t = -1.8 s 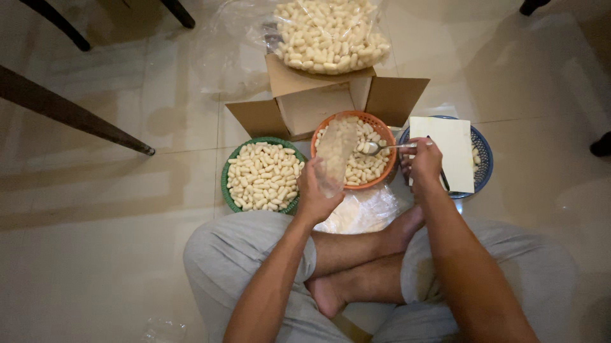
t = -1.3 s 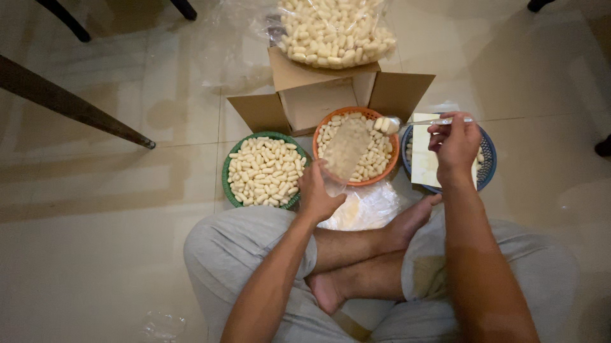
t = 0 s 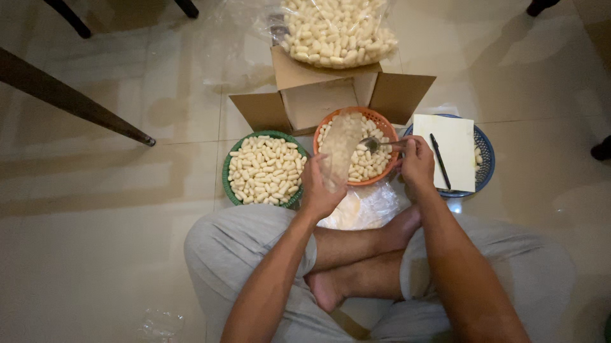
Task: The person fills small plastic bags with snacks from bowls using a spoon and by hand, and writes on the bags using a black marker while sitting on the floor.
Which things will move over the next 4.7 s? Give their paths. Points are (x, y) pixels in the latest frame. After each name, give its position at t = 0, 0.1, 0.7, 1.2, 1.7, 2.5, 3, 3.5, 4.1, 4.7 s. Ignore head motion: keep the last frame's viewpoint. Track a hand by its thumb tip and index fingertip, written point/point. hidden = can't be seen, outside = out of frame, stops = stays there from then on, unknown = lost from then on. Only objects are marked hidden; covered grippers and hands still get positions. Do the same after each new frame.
metal spoon: (385, 144) (385, 145) (380, 148) (379, 152) (403, 133) (429, 119) (394, 143) (371, 151) (388, 132) (383, 145)
small clear plastic bag: (339, 151) (339, 151) (339, 151) (339, 151) (343, 151) (346, 153) (324, 153) (322, 152) (322, 155) (317, 156)
left hand: (343, 188)/(326, 155) (343, 187)/(327, 156) (346, 190)/(326, 158) (344, 191)/(325, 157) (346, 192)/(327, 158) (345, 192)/(330, 161) (339, 183)/(310, 154) (338, 180)/(310, 151) (337, 182)/(311, 156) (337, 183)/(310, 160)
right hand: (411, 141)/(400, 141) (411, 142)/(400, 142) (407, 142)/(396, 142) (408, 145)/(398, 145) (439, 130)/(428, 128) (480, 120)/(459, 118) (415, 138)/(406, 137) (390, 146)/(382, 145) (394, 136)/(388, 136) (402, 136)/(394, 140)

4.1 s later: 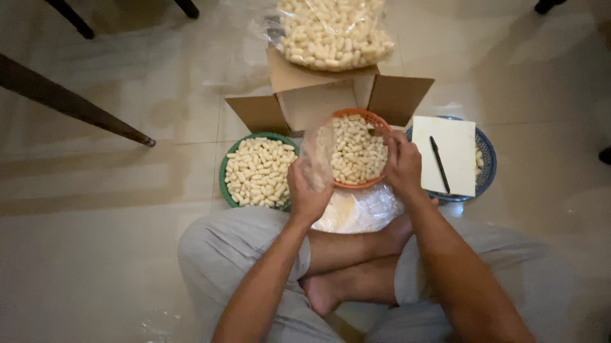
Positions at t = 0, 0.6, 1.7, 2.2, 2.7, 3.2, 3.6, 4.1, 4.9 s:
metal spoon: (385, 134) (381, 148) (377, 147) (389, 142) (409, 122) (412, 115) (394, 137) (384, 151) (376, 158)
small clear plastic bag: (318, 157) (313, 158) (315, 161) (320, 162) (331, 158) (330, 161) (326, 164) stops
left hand: (333, 184)/(307, 158) (333, 186)/(305, 162) (334, 190)/(306, 166) (335, 194)/(310, 168) (339, 198)/(315, 168) stops
right hand: (391, 138)/(386, 138) (399, 138)/(392, 143) (403, 142)/(392, 144) (426, 138)/(411, 142) (456, 110)/(436, 113) (462, 105)/(438, 108) (416, 129)/(406, 130) (413, 146)/(400, 148) (401, 148)/(390, 153)

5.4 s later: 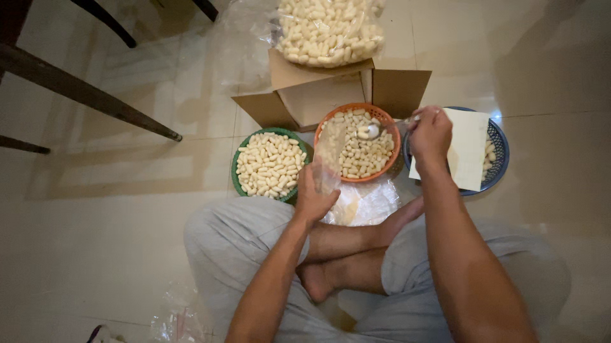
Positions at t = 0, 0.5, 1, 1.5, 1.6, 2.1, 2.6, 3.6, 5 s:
metal spoon: (391, 124) (372, 122) (385, 134) (385, 139) (386, 138) (384, 141) (380, 142) (379, 148) (387, 133)
right hand: (430, 111)/(413, 116) (400, 99)/(385, 107) (414, 120)/(400, 127) (414, 125)/(400, 130) (415, 124)/(401, 130) (405, 129)/(399, 137) (396, 134)/(394, 138) (410, 137)/(397, 142) (408, 127)/(399, 127)

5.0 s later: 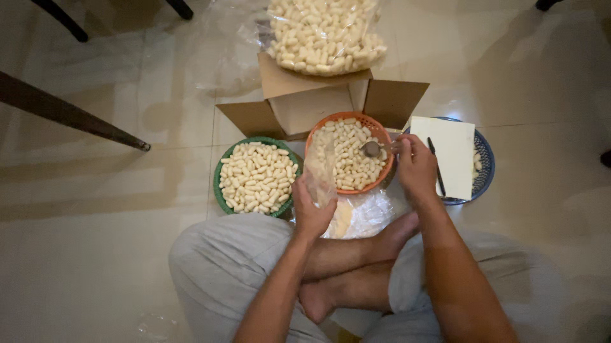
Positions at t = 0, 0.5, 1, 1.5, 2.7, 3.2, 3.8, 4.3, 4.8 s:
metal spoon: (386, 145) (375, 154) (379, 150) (374, 154) (376, 158) (373, 162) (370, 160) (370, 163) (363, 166)
right hand: (409, 139)/(398, 138) (403, 151)/(389, 150) (411, 143)/(400, 147) (399, 145)/(387, 147) (405, 146)/(393, 149) (401, 149)/(393, 157) (397, 148)/(387, 155) (399, 159)/(387, 158) (396, 157)/(382, 158)

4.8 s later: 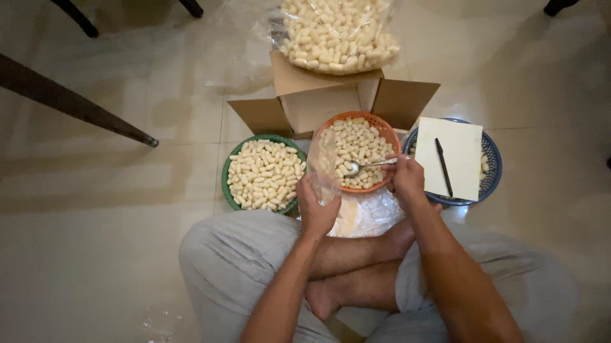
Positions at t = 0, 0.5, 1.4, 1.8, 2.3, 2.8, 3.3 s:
metal spoon: (370, 165) (394, 151) (381, 155) (420, 129) (392, 146) (379, 156) (376, 154)
small clear plastic bag: (323, 167) (333, 167) (342, 174) (336, 172) (327, 166) stops
right hand: (404, 157)/(389, 158) (429, 148)/(417, 145) (417, 140)/(399, 145) (480, 121)/(454, 124) (413, 143)/(405, 142) (408, 152)/(397, 154) (406, 156)/(395, 154)

